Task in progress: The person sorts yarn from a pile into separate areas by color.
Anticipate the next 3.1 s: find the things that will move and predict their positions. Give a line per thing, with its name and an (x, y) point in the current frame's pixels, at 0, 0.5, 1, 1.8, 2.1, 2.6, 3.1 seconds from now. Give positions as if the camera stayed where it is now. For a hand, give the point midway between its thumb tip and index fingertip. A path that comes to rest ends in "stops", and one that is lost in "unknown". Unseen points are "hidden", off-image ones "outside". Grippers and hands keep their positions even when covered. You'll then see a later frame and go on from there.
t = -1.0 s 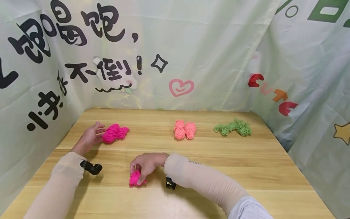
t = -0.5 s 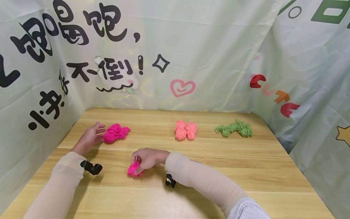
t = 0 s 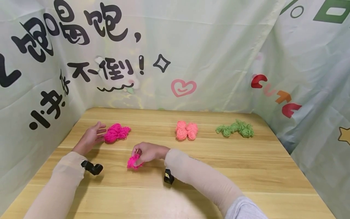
small hot pink yarn bundle: (134, 162) (134, 154) (135, 146) (135, 136) (134, 135) (134, 135) (131, 135)
right hand: (135, 164) (134, 155) (136, 147) (136, 135) (136, 134) (138, 134) (134, 134)

